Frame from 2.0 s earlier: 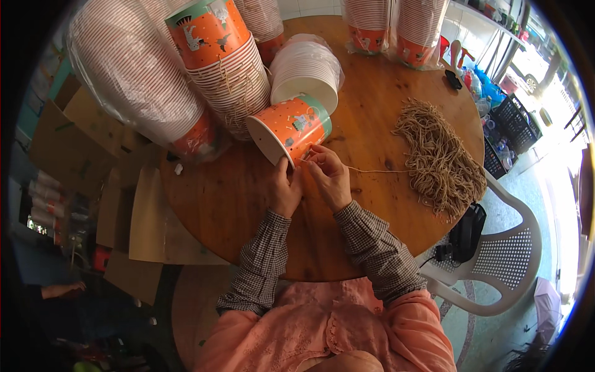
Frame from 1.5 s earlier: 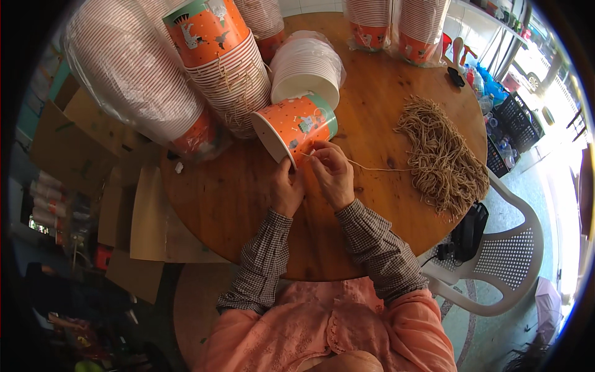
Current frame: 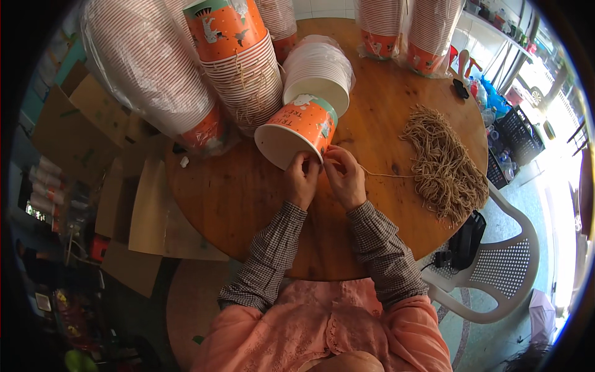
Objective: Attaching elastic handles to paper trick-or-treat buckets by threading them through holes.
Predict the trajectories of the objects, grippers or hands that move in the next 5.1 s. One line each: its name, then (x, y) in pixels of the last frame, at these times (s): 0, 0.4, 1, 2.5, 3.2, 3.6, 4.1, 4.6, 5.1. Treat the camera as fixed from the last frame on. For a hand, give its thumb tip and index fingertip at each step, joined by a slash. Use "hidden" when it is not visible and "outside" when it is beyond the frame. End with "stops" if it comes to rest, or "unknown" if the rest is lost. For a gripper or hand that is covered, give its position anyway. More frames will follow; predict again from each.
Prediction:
orange paper trick-or-treat bucket: (297, 130) (299, 132) (295, 135) (299, 159) (303, 174) stops
tan elastic handle cord: (369, 173) (372, 175) (376, 172) (384, 178) (338, 188) (334, 194) (337, 197) (330, 209) (324, 204)
left hand: (317, 157)/(315, 155) (317, 158)/(315, 155) (335, 171)/(336, 166) (335, 178)/(338, 177) (332, 189)/(334, 181) (321, 192)/(320, 190) (316, 192)/(313, 193) (318, 191)/(325, 192) (317, 192)/(322, 189)
right hand: (328, 161)/(330, 154) (328, 168)/(332, 153) (337, 166)/(336, 159) (346, 189)/(349, 182) (349, 178)/(351, 175) (350, 192)/(351, 188) (358, 193)/(359, 189) (327, 190)/(328, 187) (325, 195)/(325, 189)

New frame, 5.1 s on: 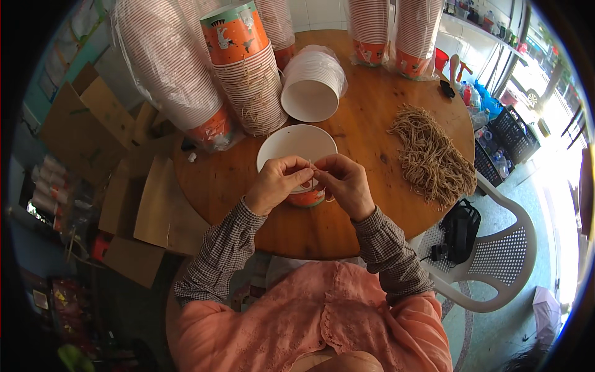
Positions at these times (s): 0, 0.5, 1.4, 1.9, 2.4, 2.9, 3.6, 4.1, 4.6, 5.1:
orange paper trick-or-treat bucket: (297, 159) (297, 159) (297, 159) (297, 159) (288, 163) (284, 165) (282, 166) (282, 166) (282, 168) (289, 166)
tan elastic handle cord: (318, 181) (315, 179) (319, 181) (324, 189) (321, 188) (325, 189) (313, 178) (318, 178) (312, 186) (346, 151)
left hand: (311, 170)/(316, 169) (311, 172)/(315, 169) (315, 170)/(318, 168) (318, 175)/(318, 173) (313, 172)/(320, 172) (317, 171)/(322, 167) (294, 180)/(293, 175) (309, 181)/(305, 167) (311, 186)/(309, 185) (315, 194)/(314, 189)
right hand: (318, 172)/(319, 168) (321, 175)/(321, 173) (328, 178)/(325, 172) (327, 175)/(326, 171) (326, 176)/(327, 171) (329, 168)/(327, 163) (329, 171)/(328, 173) (327, 169)/(326, 169) (314, 167)/(312, 154) (367, 119)/(363, 109)

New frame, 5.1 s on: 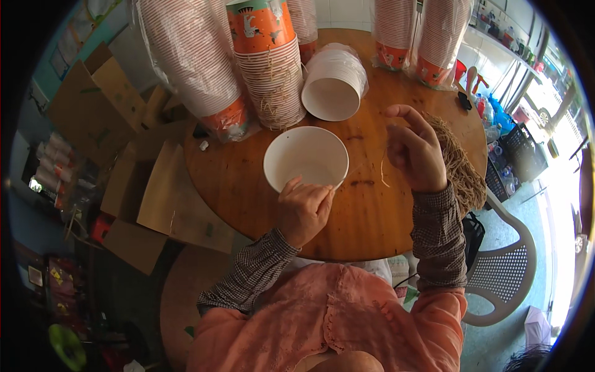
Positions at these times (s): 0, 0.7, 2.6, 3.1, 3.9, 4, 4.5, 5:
orange paper trick-or-treat bucket: (306, 163) (338, 167) (336, 172) (334, 171) (326, 178) (327, 178) (329, 180) (333, 176)
tan elastic handle cord: (367, 153) (373, 161) (362, 151) (360, 147) (355, 152) (357, 153) (361, 161) (369, 173)
left hand: (331, 193)/(330, 188) (302, 170)/(307, 157) (336, 203)/(336, 190) (347, 190)/(349, 176) (329, 200)/(334, 182) (330, 200)/(335, 182) (337, 206)/(347, 185) (333, 210)/(342, 201)
right hand: (392, 124)/(389, 113) (415, 146)/(404, 134) (408, 147)/(405, 146) (371, 189)/(370, 188) (354, 190)/(358, 188) (354, 191)/(359, 188) (353, 197)/(360, 192) (369, 197)/(371, 191)

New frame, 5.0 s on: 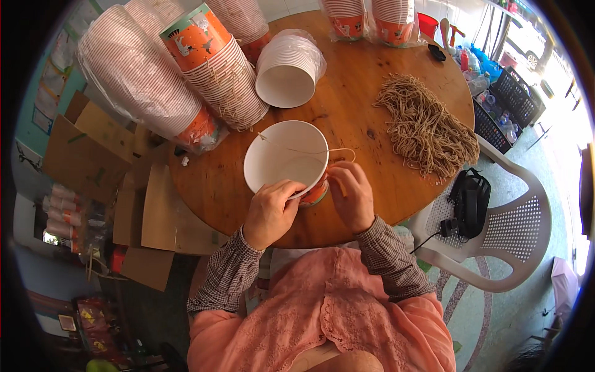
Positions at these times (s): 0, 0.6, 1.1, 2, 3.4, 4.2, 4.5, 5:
orange paper trick-or-treat bucket: (288, 164) (289, 164) (275, 151) (275, 151) (275, 151) (290, 160) (294, 162) (282, 156)
tan elastic handle cord: (326, 152) (294, 164) (275, 153) (274, 152) (272, 154) (281, 163) (285, 162) (279, 160)
left hand: (297, 197)/(303, 187) (300, 191)/(296, 190) (272, 165)/(270, 164) (276, 168)/(276, 169) (269, 170)/(269, 172) (276, 174)/(285, 168) (275, 168)/(284, 164) (269, 157)/(271, 154)
right hand: (333, 177)/(333, 170) (305, 173)/(304, 164) (286, 171)/(286, 167) (279, 159)/(274, 149) (298, 160)/(299, 154) (283, 174)/(278, 166) (285, 169)/(283, 161) (283, 160)/(284, 159)

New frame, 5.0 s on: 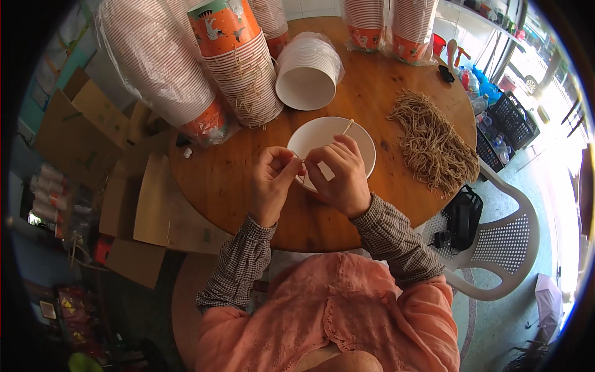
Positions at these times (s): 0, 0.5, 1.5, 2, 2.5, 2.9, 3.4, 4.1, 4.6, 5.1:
orange paper trick-or-treat bucket: (331, 158) (331, 158) (331, 158) (331, 158) (321, 164) (324, 165) (332, 168) (331, 169) (328, 162) (314, 143)
tan elastic handle cord: (309, 162) (309, 162) (301, 163) (305, 163) (308, 162) (314, 166) (332, 171) (333, 170) (359, 148) (348, 135)
left hand: (298, 158)/(299, 154) (303, 164)/(302, 159) (289, 164)/(297, 160) (292, 173)/(293, 168) (294, 180)/(292, 177) (313, 169)/(310, 165) (322, 181)/(322, 178) (326, 191)/(322, 188) (313, 198)/(311, 193) (280, 167)/(285, 161)
right hand: (313, 162)/(316, 161) (313, 162)/(315, 159) (306, 169)/(303, 162) (315, 162)/(315, 158) (321, 156)/(323, 154) (322, 161)/(323, 154) (335, 146)/(336, 138) (336, 145)/(333, 138) (368, 121)/(371, 112) (344, 182)/(342, 172)

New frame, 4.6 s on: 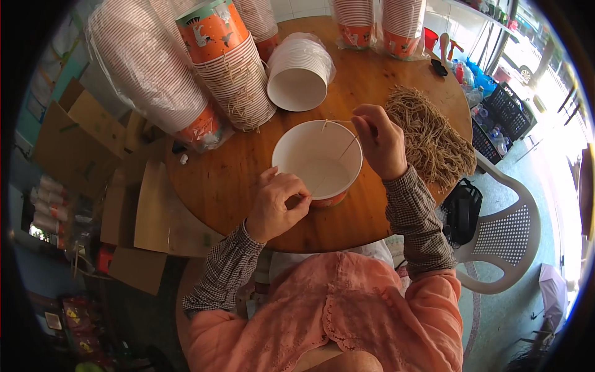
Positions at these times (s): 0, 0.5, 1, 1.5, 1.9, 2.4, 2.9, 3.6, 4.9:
orange paper trick-or-treat bucket: (318, 162) (304, 144) (303, 140) (314, 141) (312, 139) (309, 140) (326, 132) (197, 7) (217, 22)
tan elastic handle cord: (350, 146) (338, 134) (338, 134) (348, 138) (346, 134) (343, 140) (347, 115) (215, 21) (233, 36)
left hand: (307, 198)/(305, 194) (274, 169)/(279, 163) (315, 169)/(310, 162) (313, 173)/(309, 170) (312, 173)/(308, 169) (311, 172)/(308, 166) (294, 125)/(289, 119) (191, 37)/(192, 47) (268, 77)/(261, 63)
right hand: (358, 119)/(360, 110) (337, 181)/(335, 171) (338, 183)/(333, 164) (352, 143)/(354, 137) (349, 140)/(351, 144) (346, 138)/(347, 148) (368, 130)/(365, 142) (357, 137)/(358, 150) (356, 139)/(360, 144)

